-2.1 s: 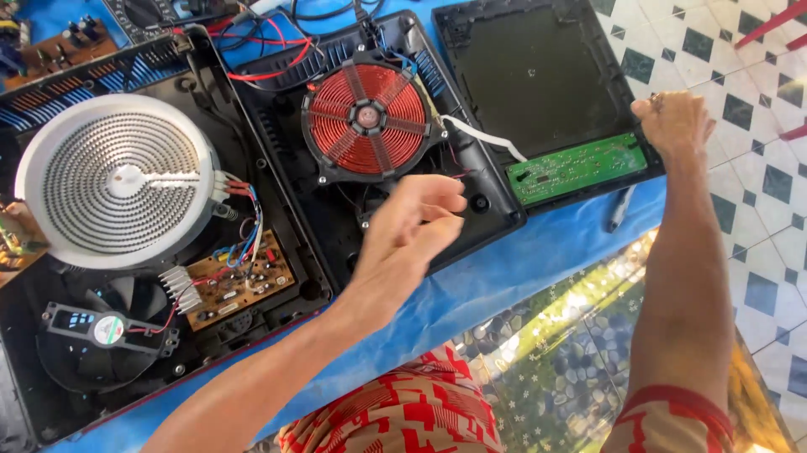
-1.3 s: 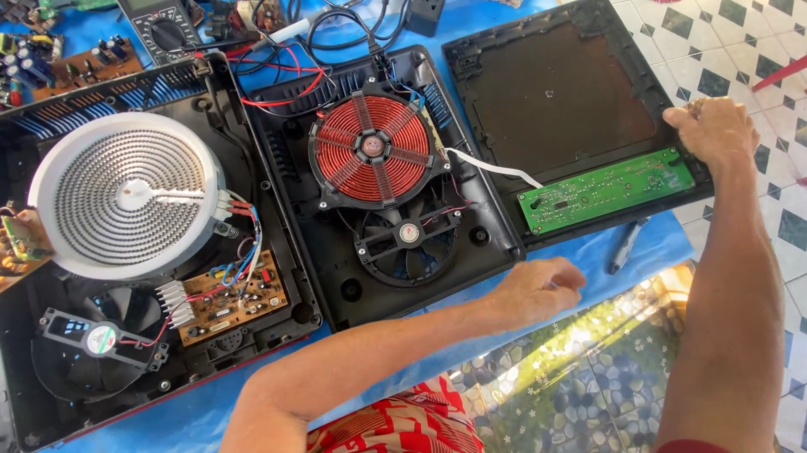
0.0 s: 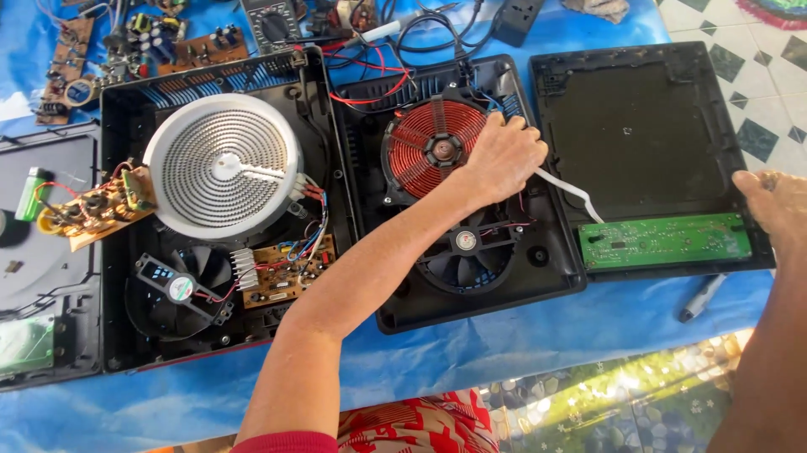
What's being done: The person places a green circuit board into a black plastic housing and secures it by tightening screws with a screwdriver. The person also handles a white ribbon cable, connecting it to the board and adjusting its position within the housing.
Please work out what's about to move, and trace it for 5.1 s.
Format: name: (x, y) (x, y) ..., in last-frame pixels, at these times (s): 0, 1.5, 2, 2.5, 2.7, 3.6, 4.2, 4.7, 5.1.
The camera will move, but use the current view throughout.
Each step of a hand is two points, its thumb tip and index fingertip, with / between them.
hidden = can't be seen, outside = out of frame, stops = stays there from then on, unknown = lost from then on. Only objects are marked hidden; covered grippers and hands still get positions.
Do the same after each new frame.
black plastic cooktop cover with green circuit board: (646, 157) (670, 158) (625, 140) (541, 105) (388, 118) (294, 134) (278, 144) (236, 133) (234, 126)
clear-handled tester screwdriver: hidden hidden hidden hidden hidden (431, 147) (414, 151) (412, 131) (442, 210)
white ribbon cable: (567, 187) (614, 177) (638, 155) (463, 147) (311, 192) (230, 182) (230, 208) (214, 227) (181, 205)
left hand: (521, 163)/(524, 159) (589, 179)/(591, 174) (608, 173)/(616, 179) (446, 176)/(453, 174) (290, 219)/(300, 216) (201, 193)/(206, 197) (209, 217)/(223, 223) (182, 225)/(201, 217) (110, 281)/(73, 258)
right hand: (741, 171)/(745, 188) (767, 164)/(783, 189) unknown

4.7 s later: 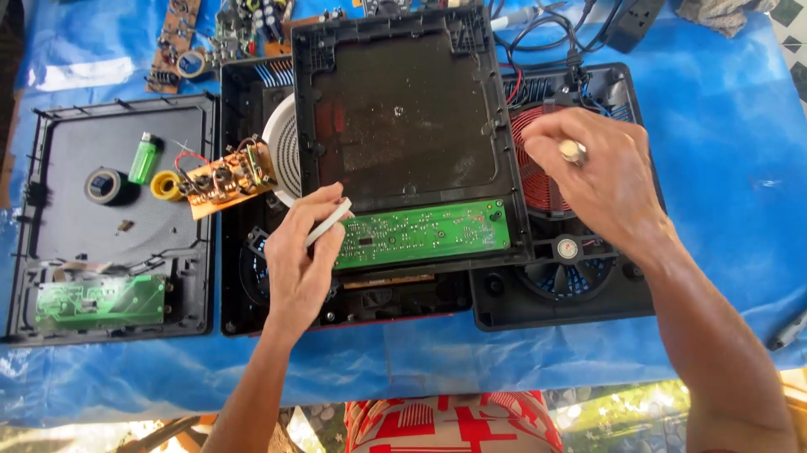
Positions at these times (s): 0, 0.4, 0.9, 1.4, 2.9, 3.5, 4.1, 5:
black plastic cooktop cover with green circuit board: (406, 141) (412, 136) (417, 144) (425, 142) (398, 148) stops
clear-handled tester screwdriver: (571, 152) (583, 232) (740, 209) (726, 210) (347, 181) (337, 193) (335, 193) (313, 183)
white ribbon cable: (330, 220) (292, 192) stops
left hand: (336, 223)/(347, 215) (299, 276)/(266, 251) (451, 300)/(432, 261) (455, 302)/(435, 259) (303, 235)/(312, 221) (309, 238)/(317, 229) (312, 240)/(319, 230) (322, 205)/(316, 215)
right hand: (531, 132)/(522, 140) (617, 188)/(584, 209) (728, 205)/(731, 195) (736, 231)/(736, 217) (319, 192)/(321, 186) (316, 200)/(313, 195) (315, 200)/(310, 195) (293, 200)/(303, 175)

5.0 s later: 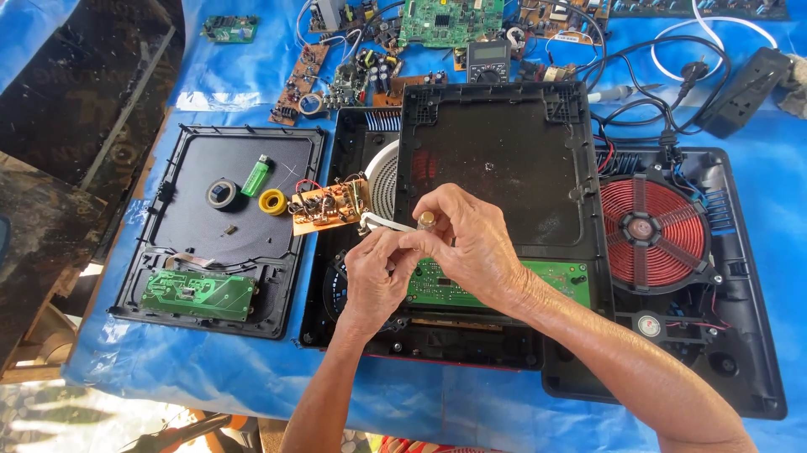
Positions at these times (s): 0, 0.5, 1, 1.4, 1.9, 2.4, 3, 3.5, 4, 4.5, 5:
clear-handled tester screwdriver: (425, 221) (417, 225) (416, 235) (414, 234) (404, 233) (396, 235) (404, 237) (393, 240) (393, 239) (442, 219) (501, 195)
left hand: (422, 241)/(415, 249) (414, 251)/(422, 240) (412, 248)/(417, 250) (413, 248)/(417, 252) (414, 250)/(413, 256) (416, 248)/(404, 263) (413, 253)/(417, 257) (411, 253)/(406, 258) (411, 254)/(406, 262) (413, 251)/(398, 266) (430, 231)/(425, 235)
right hand: (405, 234)/(418, 213) (401, 235)/(397, 219) (401, 238)/(395, 225) (398, 240)/(392, 222) (393, 241)/(398, 221) (386, 242)/(374, 221) (397, 242)/(380, 216) (397, 235)/(380, 224) (387, 248)/(376, 225) (391, 242)/(375, 218) (507, 189)/(513, 170)

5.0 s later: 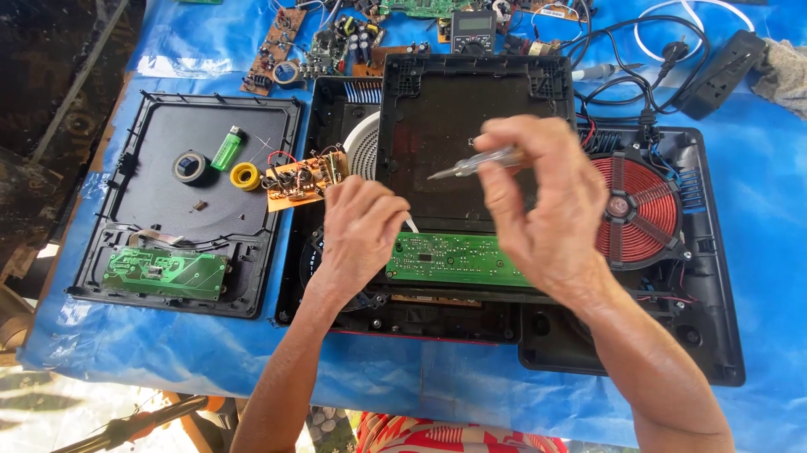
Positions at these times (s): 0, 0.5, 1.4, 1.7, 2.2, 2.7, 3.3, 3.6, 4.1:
clear-handled tester screwdriver: (482, 162) (549, 170) (414, 257) (408, 259) (399, 259) (381, 268) (379, 263) (378, 260) (376, 257)
left hand: (408, 205)/(403, 210) (440, 183)/(439, 198) (402, 275)/(407, 265) (397, 272)/(400, 266) (396, 271)/(393, 268) (382, 262)/(384, 268) (390, 270)/(389, 266) (389, 265)/(376, 275) (380, 263)/(380, 280)
right hand: (488, 157)/(494, 135) (553, 164)/(573, 139) (409, 263)/(405, 238) (398, 266)/(388, 245) (389, 270)/(392, 242) (362, 285)/(361, 257) (370, 264)/(349, 232) (365, 263)/(362, 245) (380, 256)/(363, 252)

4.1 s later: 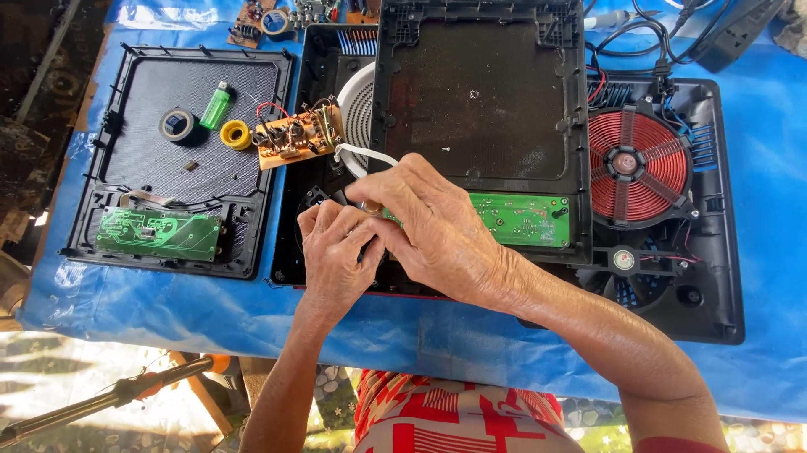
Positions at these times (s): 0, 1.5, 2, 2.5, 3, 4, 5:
clear-handled tester screwdriver: (369, 206) hidden (443, 201) (646, 168) (696, 197) (653, 186) (654, 186)
left hand: (376, 220)/(376, 237) (375, 215)/(382, 225) (399, 220)/(384, 229) (431, 120)/(436, 138) (457, 130)/(453, 123) (582, 201)/(573, 205) (588, 212)/(574, 208)
right hand: (374, 207)/(356, 200) (372, 222)/(359, 201) (448, 207)/(442, 182) (663, 166)/(752, 195) (716, 193)/outside (646, 183)/(697, 183) (643, 185)/(689, 184)

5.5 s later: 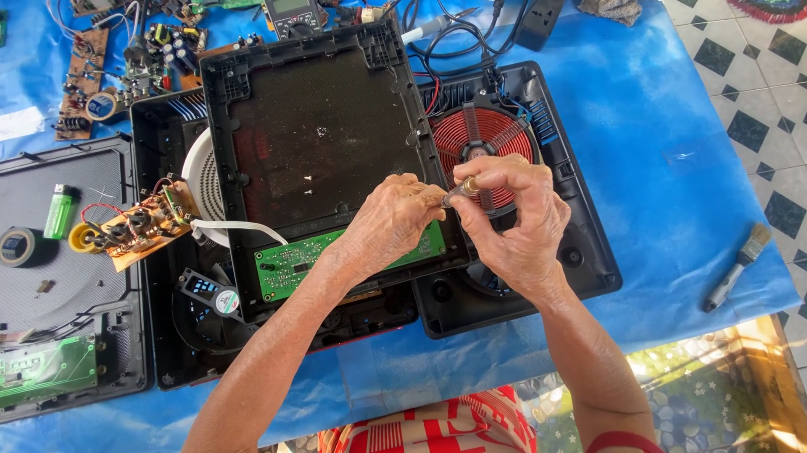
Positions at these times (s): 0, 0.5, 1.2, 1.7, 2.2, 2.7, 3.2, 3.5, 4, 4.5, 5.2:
clear-handled tester screwdriver: (460, 190) (451, 186) (439, 185) (439, 179) (439, 174) (441, 175) (447, 184) (443, 170) (442, 173) (448, 175) (509, 187)
left hand: (450, 211)/(437, 217) (441, 210)/(427, 216) (418, 200)/(430, 208) (442, 193)/(424, 202) (443, 202)/(432, 204) (441, 198)/(426, 208) (419, 195)/(422, 210) (417, 204)/(429, 207) (439, 209)/(422, 211) (437, 207)/(422, 209) (444, 199)/(427, 199)
right hand: (452, 192)/(483, 182) (442, 189)/(475, 174) (413, 184)/(413, 168) (427, 168)/(428, 179) (435, 172)/(423, 153) (427, 178)/(424, 139) (412, 175)/(421, 159) (423, 172)/(437, 151) (440, 169)/(445, 155) (456, 167)/(441, 154) (538, 180)/(556, 157)

